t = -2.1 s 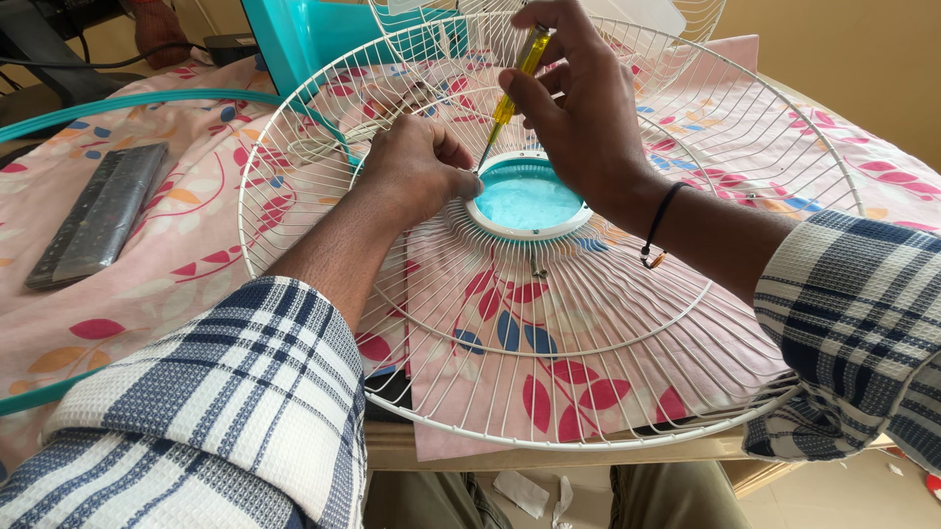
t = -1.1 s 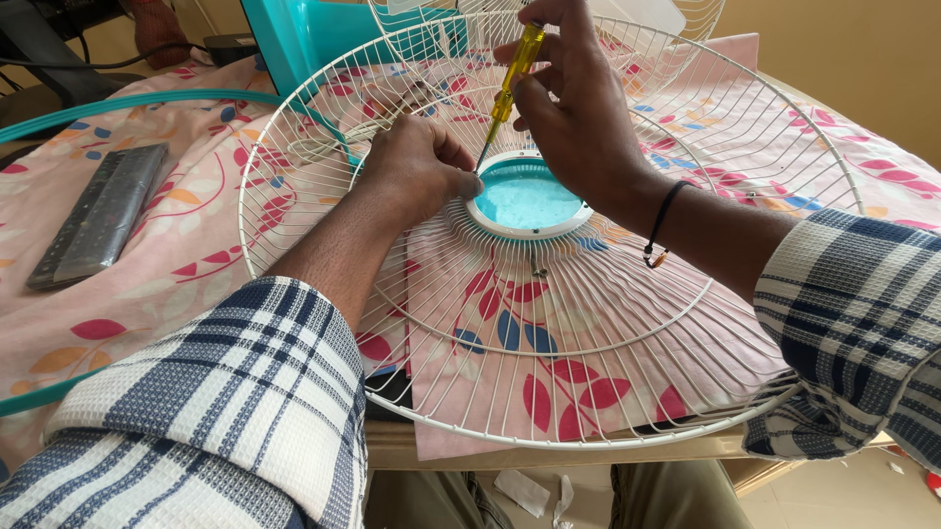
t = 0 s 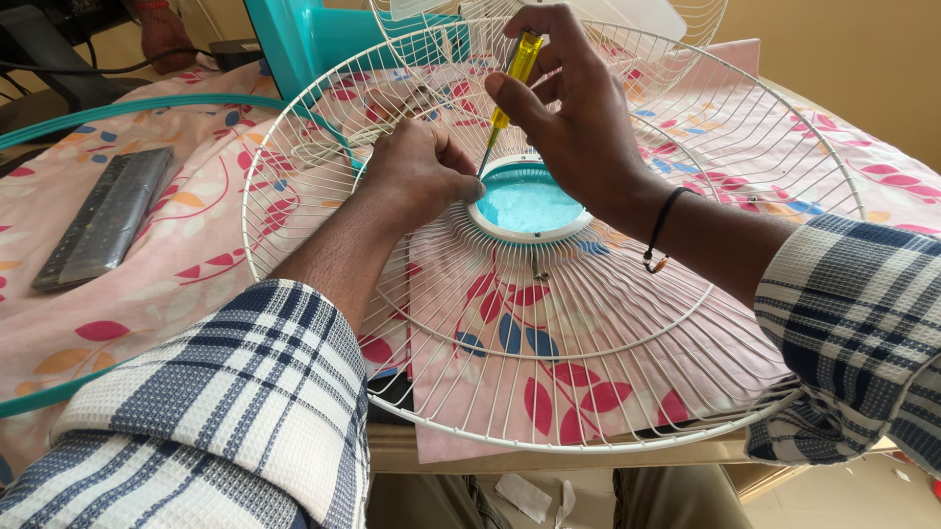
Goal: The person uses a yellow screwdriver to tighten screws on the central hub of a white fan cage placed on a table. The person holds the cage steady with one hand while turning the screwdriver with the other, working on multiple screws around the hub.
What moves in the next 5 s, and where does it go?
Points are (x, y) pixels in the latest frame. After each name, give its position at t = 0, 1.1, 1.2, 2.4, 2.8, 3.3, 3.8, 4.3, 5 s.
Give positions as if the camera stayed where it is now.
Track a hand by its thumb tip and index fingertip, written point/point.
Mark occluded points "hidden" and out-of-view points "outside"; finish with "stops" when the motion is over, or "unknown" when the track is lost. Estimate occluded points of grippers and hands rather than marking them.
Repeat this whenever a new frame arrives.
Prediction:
left hand: (481, 193)/(472, 176) (479, 192)/(470, 176) (479, 192)/(470, 176) (481, 193)/(469, 176) (446, 168)/(452, 139) (441, 175)/(452, 141) stops
right hand: (490, 83)/(512, 36) (511, 75)/(530, 27) (512, 77)/(529, 27) (494, 81)/(510, 40) (521, 80)/(518, 24) (509, 73)/(520, 32) (506, 72)/(512, 28) (527, 76)/(521, 17) (526, 69)/(542, 12)

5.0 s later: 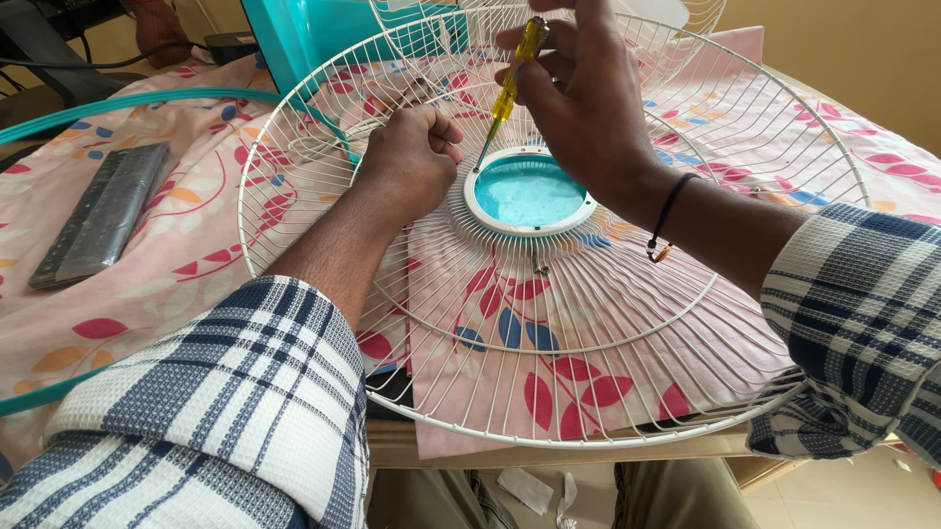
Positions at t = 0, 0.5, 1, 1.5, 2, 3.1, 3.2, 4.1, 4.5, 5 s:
right hand: (523, 61)/(538, 2) (503, 67)/(524, 20) (502, 65)/(513, 29) (523, 67)/(517, 16) (519, 61)/outside (500, 51)/(515, 17) (509, 53)/(523, 22) (523, 60)/(529, 6) (512, 67)/(534, 17) (503, 66)/(525, 21)

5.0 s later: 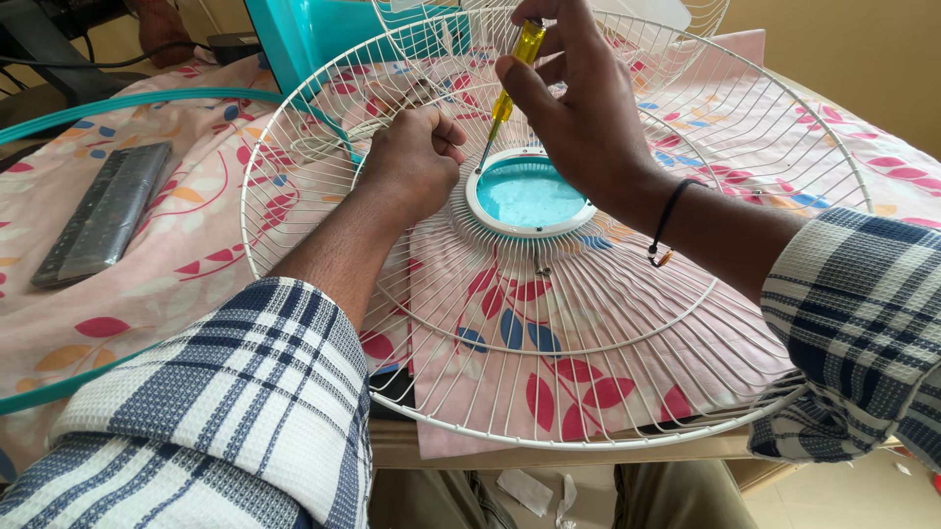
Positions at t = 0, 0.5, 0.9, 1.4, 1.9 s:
right hand: (506, 68)/(528, 23) (517, 71)/(515, 8) (524, 74)/(533, 9) (497, 71)/(515, 25) (527, 82)/(510, 19)

